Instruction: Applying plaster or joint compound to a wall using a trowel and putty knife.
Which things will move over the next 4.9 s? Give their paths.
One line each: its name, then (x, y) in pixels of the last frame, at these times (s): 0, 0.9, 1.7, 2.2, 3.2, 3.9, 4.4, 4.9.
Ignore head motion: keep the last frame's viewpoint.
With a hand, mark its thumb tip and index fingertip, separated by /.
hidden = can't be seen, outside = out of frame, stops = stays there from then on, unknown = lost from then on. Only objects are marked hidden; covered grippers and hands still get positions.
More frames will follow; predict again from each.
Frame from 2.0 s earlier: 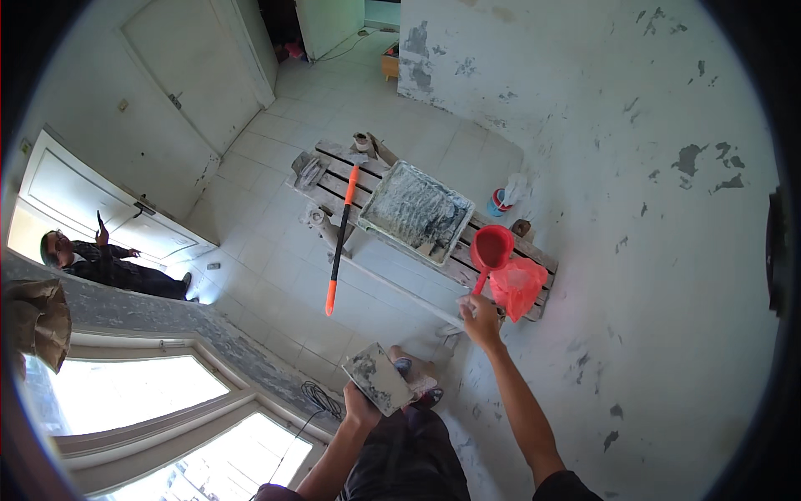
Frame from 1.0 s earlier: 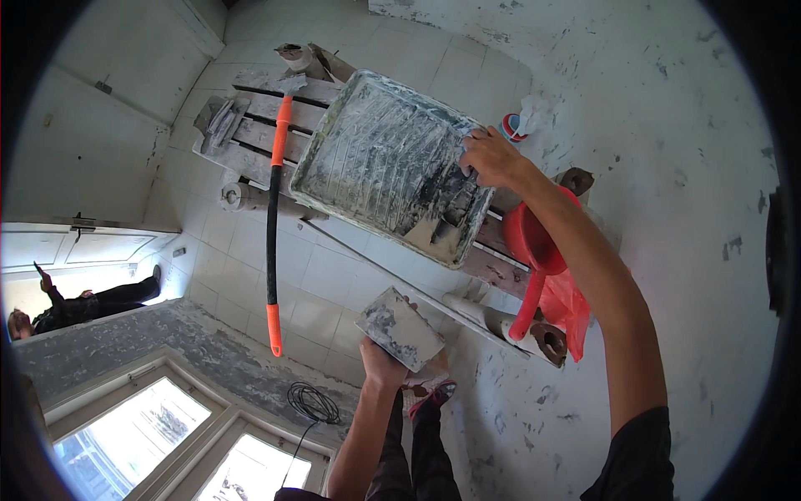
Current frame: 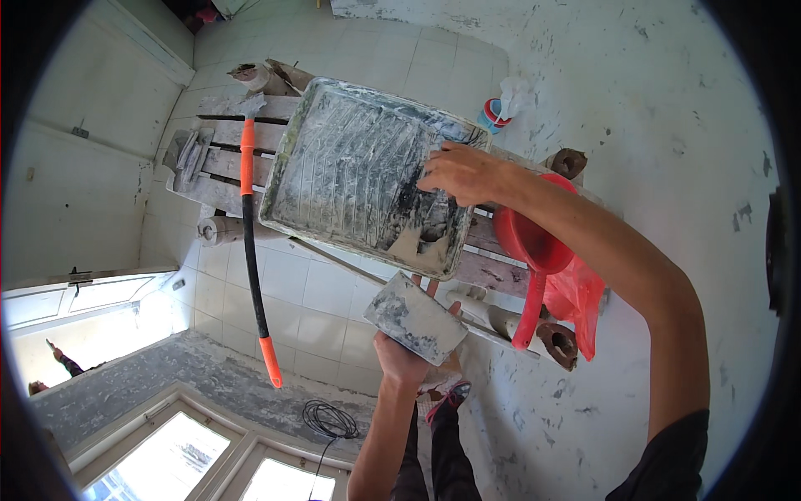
rectangular plastering trowel: (416, 318) (398, 323) (381, 340) (403, 310) (411, 335) (360, 355) (349, 391) outside
small putty knife: (438, 213) (454, 207) (485, 227) (429, 199) (461, 299) (459, 221) (435, 229) hidden
left hand: (388, 307)/(405, 277) (369, 322)/(387, 301) (350, 319)/(379, 295) (371, 300)/(387, 272) (366, 314)/(406, 282) (312, 339)/(338, 301) (324, 372)/(343, 337) (578, 446)/(622, 409)
right hand: (455, 190)/(432, 188) (489, 207)/(469, 196) (531, 236)/(518, 225) (454, 186)/(438, 182) (486, 297)/(477, 281) (483, 238)/(479, 217) (453, 250)/(451, 213) (564, 460)/(567, 447)

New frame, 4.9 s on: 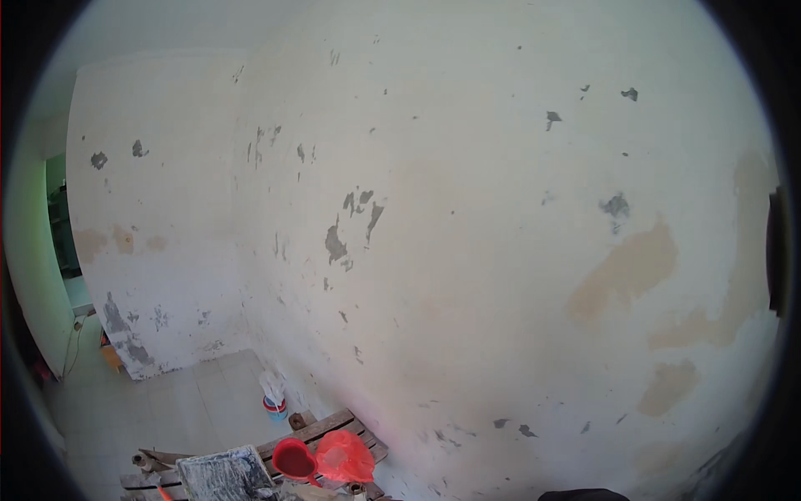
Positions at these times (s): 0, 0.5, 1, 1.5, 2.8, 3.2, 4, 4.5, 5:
rectangular plastering trowel: (339, 492) (434, 339) (547, 156) (565, 136) (566, 138) (607, 117) (563, 180) (574, 146) (574, 145)
left hand: outside/(308, 486) (425, 343)/(433, 320) (530, 143)/(539, 141) (550, 118)/(554, 126) (554, 114)/(550, 130) (602, 90)/(581, 107) (549, 148)/(552, 148) (562, 125)/(558, 132) (561, 125)/(567, 122)

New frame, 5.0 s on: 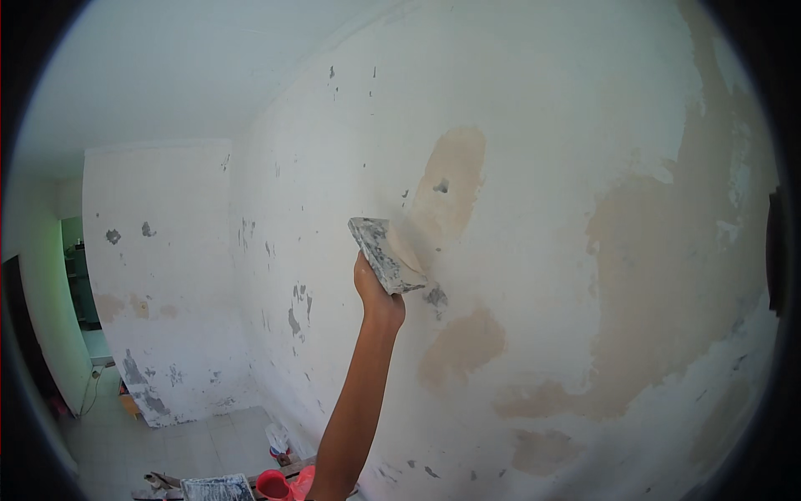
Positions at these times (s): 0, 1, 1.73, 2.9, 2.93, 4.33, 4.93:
rectangular plastering trowel: (388, 254) (375, 231) (439, 225) (430, 225) (432, 215) (457, 118) (435, 264)
left hand: (367, 244)/(384, 235) (352, 220)/(375, 210) (409, 211)/(418, 220) (406, 208)/(411, 218) (409, 199)/(414, 209) (429, 105)/(446, 107) (407, 249)/(415, 260)

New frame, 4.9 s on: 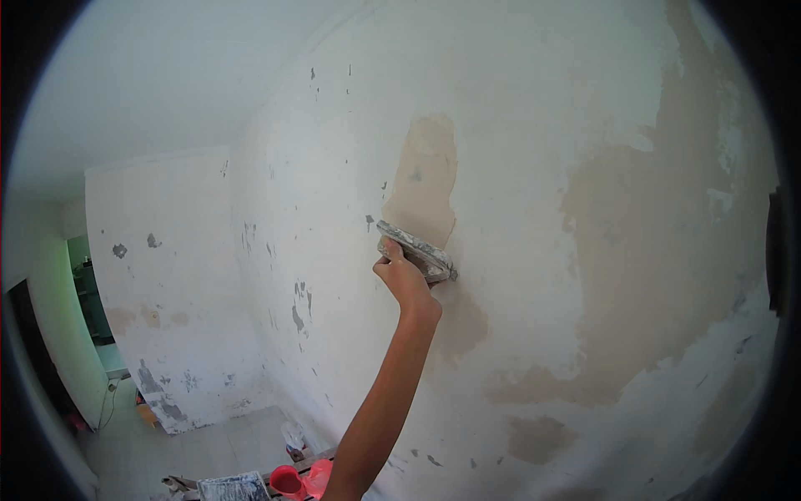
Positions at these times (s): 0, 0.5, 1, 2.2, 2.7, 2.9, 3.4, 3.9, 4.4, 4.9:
rectangular plastering trowel: (417, 252) (434, 142) (440, 314) (497, 216) (502, 62) (551, 105) (497, 189) (561, 87) (499, 203) (521, 70)
left hand: (387, 239)/(398, 249) (401, 142)/(413, 157) (420, 318)/(436, 288) (378, 380)/(385, 374) (307, 377)/(313, 367) (333, 390)/(341, 383) (414, 441)/(414, 435) (415, 452)/(407, 448) (416, 476)/(416, 470) (414, 477)/(414, 470)

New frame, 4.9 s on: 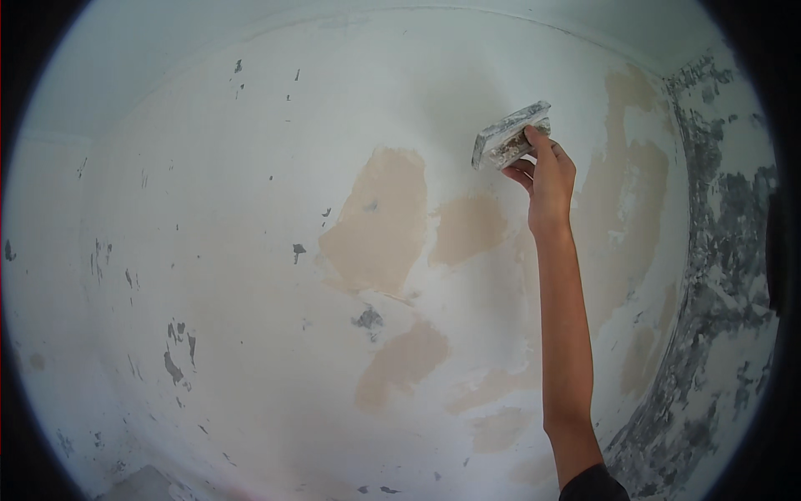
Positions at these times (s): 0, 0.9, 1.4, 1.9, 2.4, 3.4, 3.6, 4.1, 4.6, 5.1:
rectangular plastering trowel: (511, 135) (480, 143) (340, 190) (482, 118) (474, 103) (449, 141) (478, 79) (451, 130) (440, 117) (475, 103)
right hand: (532, 127)/(522, 139) (492, 128)/(504, 140) (353, 173)/(369, 179) (492, 104)/(503, 110) (485, 88)/(471, 93) (462, 146)/(458, 131) (492, 74)/(492, 65) (456, 119)/(460, 110) (437, 100)/(456, 98) (476, 85)/(493, 91)

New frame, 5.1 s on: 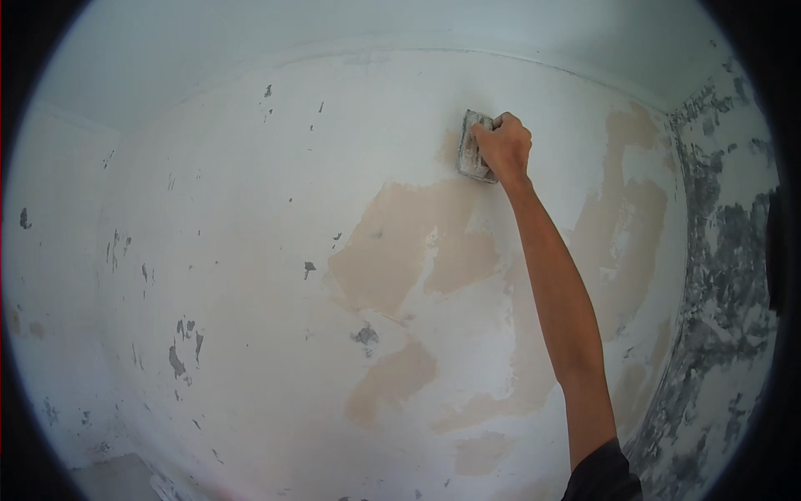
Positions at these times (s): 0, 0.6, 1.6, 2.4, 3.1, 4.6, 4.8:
rectangular plastering trowel: (478, 145) (487, 139) (409, 152) (414, 163) (322, 274) (402, 241) (360, 258)
right hand: (479, 128)/(495, 133) (490, 122)/(504, 128) (421, 140)/(434, 143) (417, 148)/(424, 147) (327, 252)/(336, 243) (405, 228)/(419, 218) (365, 238)/(374, 238)

